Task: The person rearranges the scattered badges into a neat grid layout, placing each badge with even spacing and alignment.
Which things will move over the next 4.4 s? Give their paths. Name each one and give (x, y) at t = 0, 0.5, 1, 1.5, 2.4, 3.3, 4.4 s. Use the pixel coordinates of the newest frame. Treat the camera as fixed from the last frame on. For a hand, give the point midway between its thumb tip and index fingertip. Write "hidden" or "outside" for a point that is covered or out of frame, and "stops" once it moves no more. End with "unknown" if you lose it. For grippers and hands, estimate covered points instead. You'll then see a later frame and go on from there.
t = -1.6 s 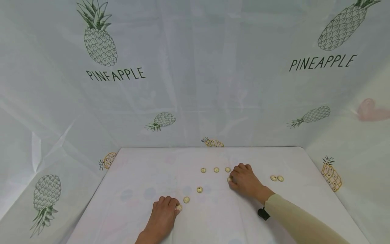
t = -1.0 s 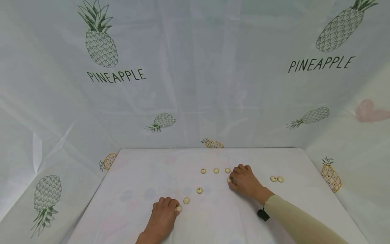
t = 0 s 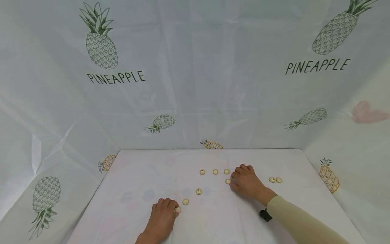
round cream badge: (272, 180) (271, 179) (271, 179) (270, 180) (270, 181) (265, 179) (240, 177)
right hand: (234, 184) (261, 180) (278, 183) (276, 184) (274, 185) (272, 183) (244, 180)

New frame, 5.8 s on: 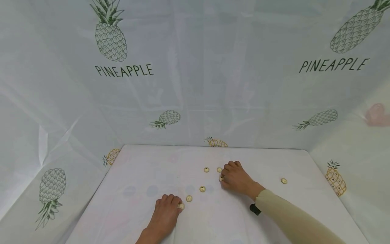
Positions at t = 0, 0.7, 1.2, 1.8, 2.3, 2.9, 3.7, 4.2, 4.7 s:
right hand: (225, 181) (224, 182) (224, 182) (223, 183) (224, 183) (232, 176) (272, 176) (289, 180) (289, 185)

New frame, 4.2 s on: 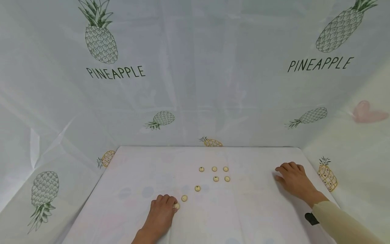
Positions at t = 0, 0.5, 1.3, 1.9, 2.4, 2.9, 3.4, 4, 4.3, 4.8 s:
round cream badge: hidden (276, 177) (275, 177) (271, 175) (259, 175) (242, 175) (229, 177) (211, 178) (205, 179) (201, 179)
right hand: (281, 177) (281, 182) (279, 181) (277, 176) (265, 176) (248, 177) (233, 179) (215, 180) (209, 180) (204, 181)

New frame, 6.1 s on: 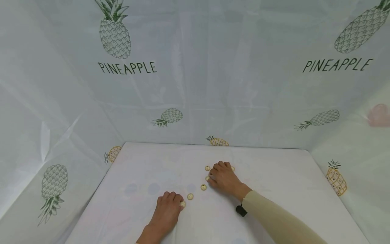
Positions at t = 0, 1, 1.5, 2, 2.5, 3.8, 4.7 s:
round cream badge: (204, 187) (204, 187) (203, 189) (204, 189) (210, 186) (238, 191) (237, 191)
right hand: (211, 180) (205, 189) (205, 191) (205, 193) (214, 188) (241, 194) (240, 194)

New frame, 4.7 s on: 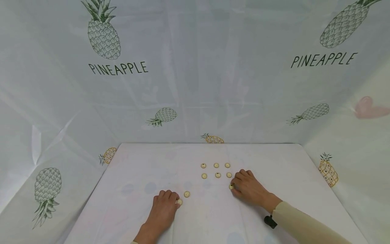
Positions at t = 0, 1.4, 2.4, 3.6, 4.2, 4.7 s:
round cream badge: (186, 194) (186, 194) (190, 192) (190, 193) (189, 193) (194, 191)
right hand: (234, 190) (194, 189) (191, 193) (191, 196) (191, 195) (197, 192)

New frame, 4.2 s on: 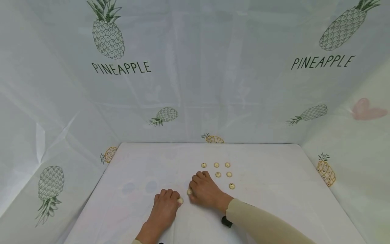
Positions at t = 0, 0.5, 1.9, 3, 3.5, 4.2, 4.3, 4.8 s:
round cream badge: (190, 192) (195, 190) (225, 187) (220, 186) stops
round cream badge: (180, 201) (180, 201) (180, 201) (180, 201) (181, 201) (181, 200) (181, 200) (190, 192)
left hand: (179, 206) (179, 207) (179, 206) (180, 206) (180, 205) (180, 204) (180, 203) (189, 194)
right hand: (192, 194) (198, 191) (228, 189) (223, 189) stops

